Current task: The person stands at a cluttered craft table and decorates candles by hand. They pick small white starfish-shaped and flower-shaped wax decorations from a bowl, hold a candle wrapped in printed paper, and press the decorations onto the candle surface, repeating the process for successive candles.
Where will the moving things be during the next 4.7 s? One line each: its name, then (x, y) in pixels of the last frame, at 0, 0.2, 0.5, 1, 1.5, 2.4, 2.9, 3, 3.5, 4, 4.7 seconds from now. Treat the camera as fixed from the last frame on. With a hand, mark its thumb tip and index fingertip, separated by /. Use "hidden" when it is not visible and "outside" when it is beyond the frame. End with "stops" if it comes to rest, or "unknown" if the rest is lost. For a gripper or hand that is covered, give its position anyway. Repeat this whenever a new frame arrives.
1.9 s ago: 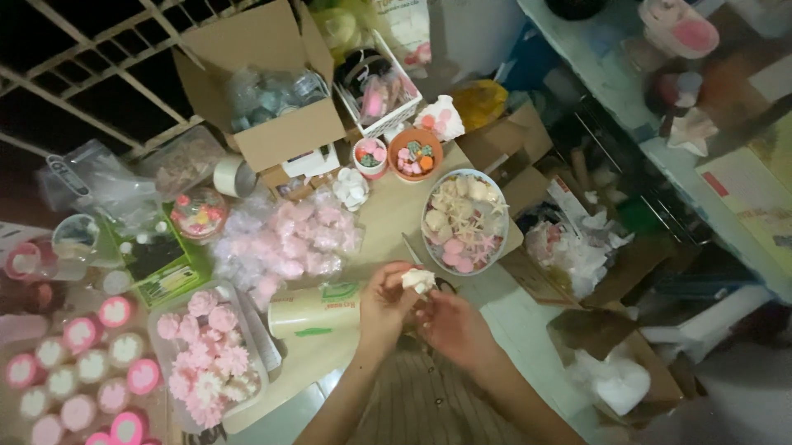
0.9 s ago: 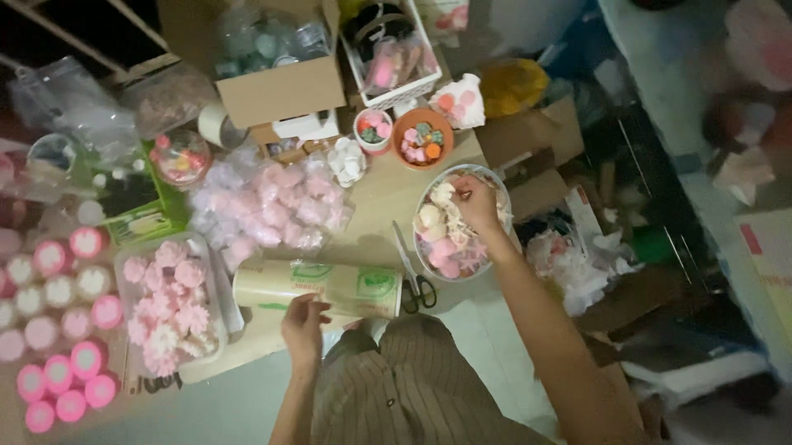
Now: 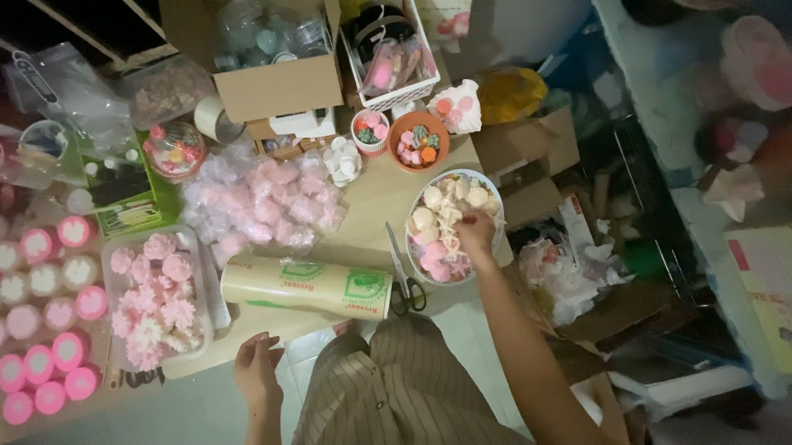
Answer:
roll of cling film with green print: (307, 287) (307, 287) (307, 287) (307, 287) (307, 287) (307, 287) (310, 298) (310, 297) (302, 304) (294, 294) (286, 288)
left hand: (264, 337)/(266, 338) (265, 334)/(267, 333) (268, 330)/(269, 330) (253, 346)/(253, 345) (243, 346)/(245, 348) (206, 296)/(197, 285) (284, 284)/(284, 266) (286, 280)/(287, 273) (273, 271)/(276, 269) (255, 275)/(261, 273) (258, 272)/(260, 270)
right hand: (457, 222)/(460, 217) (475, 226)/(477, 218) (452, 260)/(451, 252) (454, 213)/(464, 206) (475, 219)/(480, 218) (409, 281)/(412, 274) (385, 307)/(387, 301) (379, 310)/(378, 301) (374, 325)/(372, 305) (357, 332)/(358, 308) (302, 280)/(295, 275)

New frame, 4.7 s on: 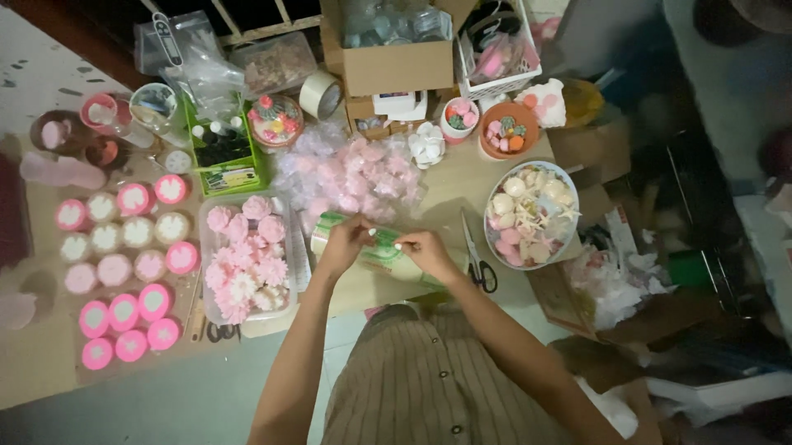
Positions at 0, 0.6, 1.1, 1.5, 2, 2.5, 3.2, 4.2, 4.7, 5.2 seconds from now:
cream wax seashell: hidden hidden hidden (494, 234) (425, 210) (385, 219) (387, 232) stops
left hand: (370, 231)/(372, 229) (371, 227)/(372, 229) (372, 229)/(373, 229) (375, 224)/(372, 223) (372, 222)/(373, 220) (367, 217)/(369, 214) (374, 208)/(374, 203) (392, 254)/(387, 221) (393, 245)/(386, 228) (390, 245)/(387, 229)
right hand: (401, 246)/(395, 241) (526, 241)/(535, 236) (531, 249)/(538, 244) (501, 229)/(490, 216) (424, 203)/(415, 202) (384, 218)/(381, 214) (391, 238)/(382, 222) (395, 242)/(387, 228) (397, 242)/(396, 233) (486, 268)/(491, 265)

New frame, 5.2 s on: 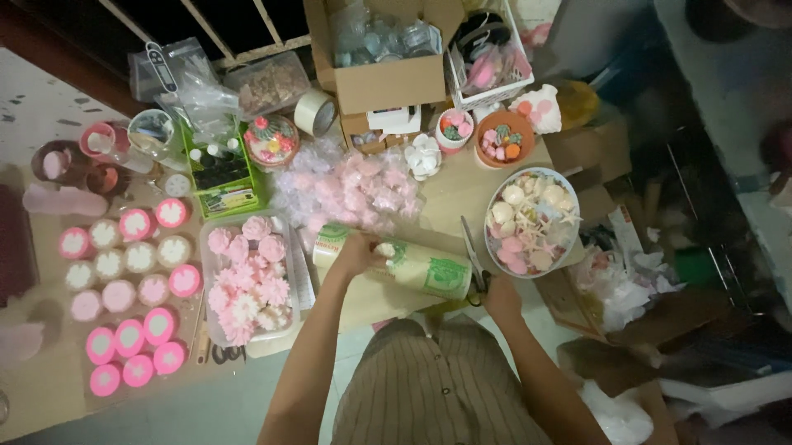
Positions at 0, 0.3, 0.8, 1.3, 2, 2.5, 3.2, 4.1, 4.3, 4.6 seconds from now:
black-handled scissors: (475, 265) (476, 267) (471, 327) (404, 311) (423, 304) (396, 305) (496, 295) (554, 300) stops
cream wax seashell: (385, 250) (388, 249) (391, 251) (391, 243) (390, 247) (392, 246) (419, 226) (459, 226) (452, 229) (450, 228)
left hand: (386, 261)/(382, 245) (388, 257)/(385, 247) (390, 258)/(388, 250) (391, 252)/(386, 247) (390, 254)/(395, 246) (391, 251)/(396, 245) (415, 228)/(415, 228) (455, 234)/(462, 225) (445, 234)/(457, 226) (450, 238)/(455, 228)
right hand: (484, 278)/(490, 275) (478, 284)/(494, 284) (490, 326)/(473, 345) (423, 307)/(410, 335) (453, 316)/(465, 289) (424, 313)/(435, 291) (488, 305)/(507, 302) (487, 242)/(485, 232) (485, 240)/(479, 233) (475, 231)/(471, 223)

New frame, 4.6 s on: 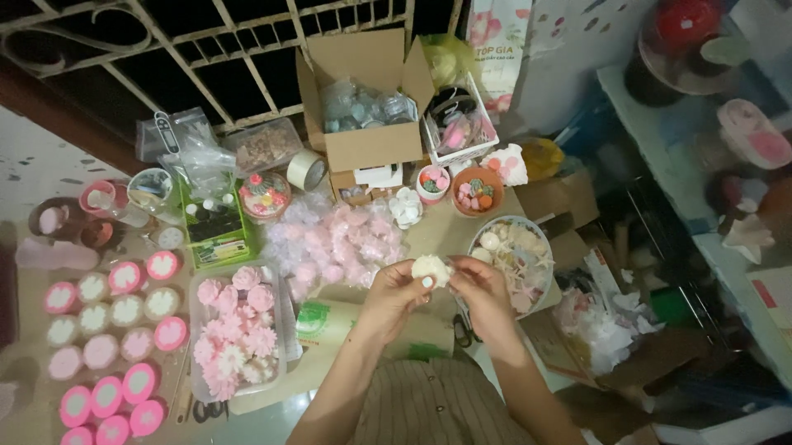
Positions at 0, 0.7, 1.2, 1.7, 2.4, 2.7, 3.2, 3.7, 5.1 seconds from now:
cream wax seashell: (431, 271) (435, 279) (429, 315) (434, 282) (439, 280) (446, 285) (444, 271) (439, 285) (450, 271)
left hand: (430, 279)/(434, 270) (428, 287)/(440, 269) (419, 318)/(431, 315) (434, 297)/(434, 278) (438, 295)/(442, 280) (442, 299)/(447, 285) (446, 285)/(450, 271) (444, 304)/(463, 266) (450, 286)/(453, 265)
right hand: (453, 273)/(449, 266) (444, 283)/(441, 270) (444, 302)/(470, 306) (471, 279)/(469, 265) (469, 284)/(469, 274) (481, 270)/(476, 270) (453, 266)/(450, 257) (444, 277)/(429, 273) (463, 283)/(471, 252)

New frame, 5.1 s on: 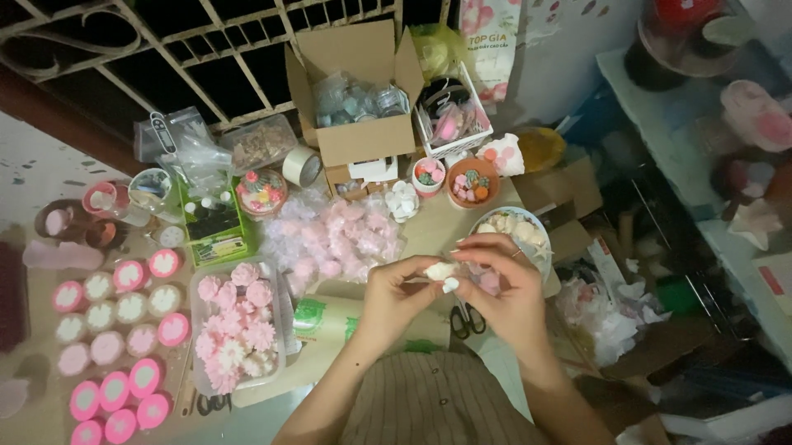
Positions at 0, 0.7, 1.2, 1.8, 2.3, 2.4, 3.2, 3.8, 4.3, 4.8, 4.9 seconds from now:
roll of cling film with green print: (369, 326) (369, 326) (369, 326) (369, 326) (369, 326) (369, 326) (377, 329) (383, 305) (382, 305) (384, 326) (383, 328)
cream wax seashell: (441, 271) (446, 275) (440, 283) (456, 284) (513, 258) (539, 244) hidden hidden hidden hidden hidden
left hand: (442, 285)/(444, 264) (439, 288)/(450, 264) (433, 291)/(446, 250) (453, 294)/(457, 276) (481, 292)/(479, 274) (462, 290)/(463, 274) (336, 352)/(320, 333) (391, 331)/(380, 280) (398, 303)/(401, 297) stops
right hand: (453, 283)/(460, 251) (454, 255)/(448, 248) (442, 278)/(429, 268) (459, 307)/(447, 304) (528, 270)/(527, 258) (545, 247)/(548, 240) (527, 243)/(527, 239) (457, 314)/(455, 301) (449, 313)/(449, 301) (451, 315)/(444, 303) (448, 310)/(440, 304)

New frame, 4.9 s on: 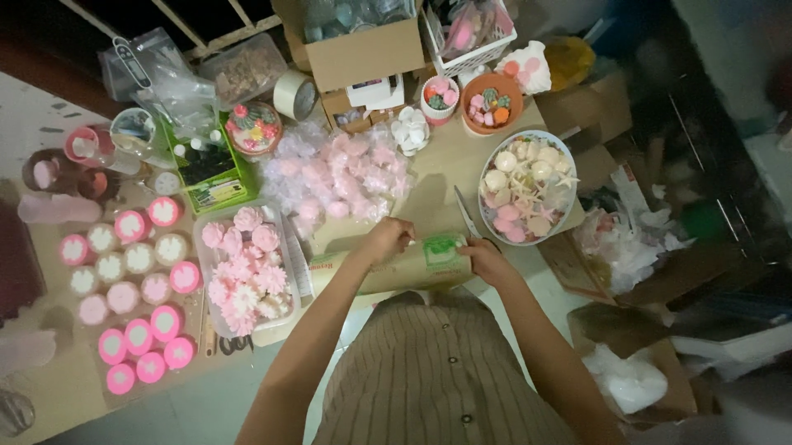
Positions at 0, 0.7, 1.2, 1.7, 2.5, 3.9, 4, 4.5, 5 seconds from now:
white wax starfish: hidden hidden hidden hidden hidden (473, 181) (461, 180) (407, 218) (407, 229)
left hand: (406, 240)/(412, 237) (396, 210)/(398, 208) (398, 218)/(403, 216) (398, 215)/(400, 209) (399, 212)/(403, 211) (395, 216)/(398, 215) (395, 216)/(398, 214) stops
right hand: (459, 246)/(451, 240) (448, 240)/(447, 226) (446, 247)/(455, 225) (408, 229)/(405, 223) (403, 235)/(407, 217) (486, 186)/(487, 181) (473, 186)/(471, 174) (415, 219)/(406, 212) (414, 233)/(401, 230)

